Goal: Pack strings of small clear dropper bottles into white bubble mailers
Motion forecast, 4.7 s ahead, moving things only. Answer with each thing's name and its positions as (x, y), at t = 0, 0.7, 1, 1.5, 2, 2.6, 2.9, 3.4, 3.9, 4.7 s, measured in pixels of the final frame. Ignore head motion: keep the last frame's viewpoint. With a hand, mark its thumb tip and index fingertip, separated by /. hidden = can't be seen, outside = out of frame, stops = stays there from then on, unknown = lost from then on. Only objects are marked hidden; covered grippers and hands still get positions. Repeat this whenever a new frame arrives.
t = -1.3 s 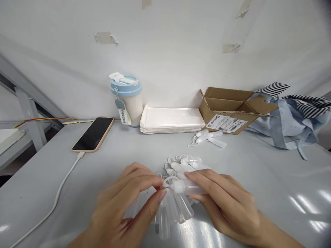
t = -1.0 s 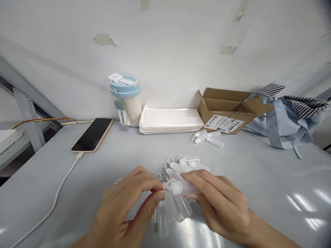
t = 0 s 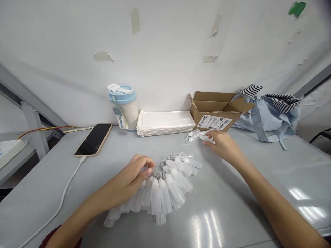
small clear dropper bottle: (208, 139) (204, 139) (209, 132) (181, 155) (179, 161) (179, 164) (179, 163) (177, 166) (175, 166) (175, 167)
left hand: (150, 169)/(153, 175) (150, 163)/(153, 158) (149, 162)/(151, 159) (153, 170)/(159, 166) (154, 170)/(159, 173) (157, 171)/(161, 179) (157, 170)/(161, 179) (156, 174)/(161, 181) (156, 174)/(162, 180) (155, 172)/(158, 181)
right hand: (207, 141)/(206, 136) (203, 142)/(204, 142) (204, 134)/(202, 130) (184, 159)/(179, 156) (182, 163)/(176, 161) (181, 164)/(175, 167) (181, 163)/(174, 168) (179, 166)/(173, 172) (179, 169)/(172, 169) (178, 175)/(172, 170)

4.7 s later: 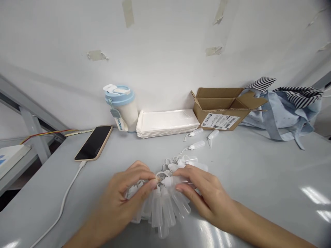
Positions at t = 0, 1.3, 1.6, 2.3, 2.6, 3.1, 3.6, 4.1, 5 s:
small clear dropper bottle: (176, 181) (194, 158) hidden hidden hidden hidden hidden hidden hidden
small clear dropper bottle: (197, 145) (197, 145) (197, 145) (199, 141) (187, 164) (179, 174) (178, 175) (178, 176) (175, 180)
left hand: (155, 181)/(158, 191) (146, 169)/(151, 179) (146, 170)/(150, 183) (147, 168)/(150, 177) (153, 170)/(156, 166) (156, 178)/(162, 183) (157, 179)/(163, 185) (157, 181)/(164, 186) (158, 184)/(163, 188)
right hand: (181, 185)/(174, 178) (191, 158)/(187, 156) (191, 153)/(190, 160) (199, 144)/(193, 141) (191, 166)/(181, 157) (188, 175)/(174, 168) (187, 178)/(174, 169) (188, 179)/(174, 171) (191, 182)/(174, 180)

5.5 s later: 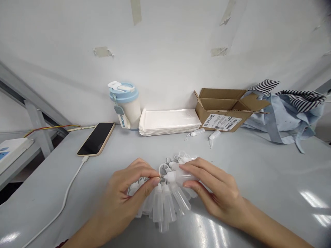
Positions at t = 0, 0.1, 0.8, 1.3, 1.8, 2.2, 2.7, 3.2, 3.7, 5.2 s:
small clear dropper bottle: (180, 177) (181, 178) (181, 178) (181, 180) (181, 180) (192, 166) (194, 166) (194, 166) (194, 166) hidden
small clear dropper bottle: (215, 135) (215, 135) (215, 135) (215, 135) (215, 135) (215, 135) (215, 135) (216, 136) (210, 138) (187, 182)
left hand: (157, 179)/(162, 185) (157, 181)/(164, 187) (160, 181)/(162, 187) (159, 181)/(161, 193) (158, 176)/(162, 184) (153, 169)/(155, 171) (153, 168)/(154, 172) (152, 169)/(152, 172) (156, 170)/(157, 172) (161, 180)/(168, 183)
right hand: (189, 180)/(181, 169) (190, 180)/(180, 169) (189, 183)/(182, 175) (189, 186)/(182, 175) (185, 187)/(179, 175) (192, 166)/(198, 170) (199, 158)/(202, 162) (223, 140)/(210, 136) (207, 139)/(199, 136) (189, 185)/(177, 174)

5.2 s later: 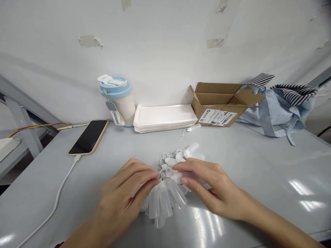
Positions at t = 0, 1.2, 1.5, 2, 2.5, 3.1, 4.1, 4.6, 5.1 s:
small clear dropper bottle: (182, 178) (180, 182) (182, 183) (185, 179) (181, 176) (180, 178) (188, 166) (197, 159) hidden
left hand: (155, 177)/(162, 180) (157, 183)/(168, 193) (159, 183)/(159, 182) (154, 180)/(158, 186) (149, 179)/(155, 184) (153, 180)/(160, 187) (150, 172)/(157, 169) (142, 161)/(141, 150) (143, 156)/(141, 147)
right hand: (184, 180)/(172, 170) (181, 188)/(168, 177) (178, 191)/(169, 173) (179, 188)/(175, 171) (179, 187)/(176, 168) (184, 186)/(175, 174) (188, 171)/(182, 163) (191, 149)/(193, 153) (200, 133)/(193, 128)

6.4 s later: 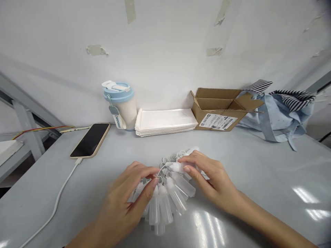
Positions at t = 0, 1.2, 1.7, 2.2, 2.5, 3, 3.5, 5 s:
small clear dropper bottle: (179, 167) (179, 178) (178, 179) (177, 179) (177, 179) (176, 180) (176, 180) (174, 184)
left hand: (153, 180)/(160, 177) (155, 180)/(161, 184) (154, 179)/(161, 185) (154, 179)/(160, 184) (154, 179)/(160, 184) (154, 180)/(159, 186) (153, 180)/(162, 185) (157, 189)/(165, 195)
right hand: (187, 167)/(178, 165) (185, 178)/(175, 173) (186, 180)/(175, 175) (184, 180)/(174, 175) (184, 180)/(174, 176) (185, 181)/(174, 176) (185, 180)/(175, 176) (183, 187)/(171, 181)

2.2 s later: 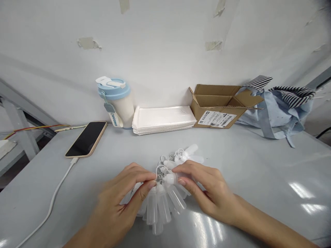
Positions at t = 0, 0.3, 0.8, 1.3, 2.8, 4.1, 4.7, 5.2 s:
small clear dropper bottle: (174, 179) (174, 179) (173, 180) (173, 180) (171, 184) (192, 149) (192, 156) (192, 156)
left hand: (151, 179)/(157, 184) (151, 179)/(157, 184) (150, 180)/(156, 186) (150, 180)/(159, 185) (154, 189)/(162, 196) (128, 160)/(135, 162) (134, 162)/(140, 164) (132, 161)/(138, 162)
right hand: (182, 179)/(171, 174) (182, 180)/(172, 176) (182, 180)/(172, 176) (183, 180)/(172, 175) (181, 186)/(168, 181) (189, 150)/(186, 144) (173, 126)/(170, 118) (167, 120)/(166, 113)

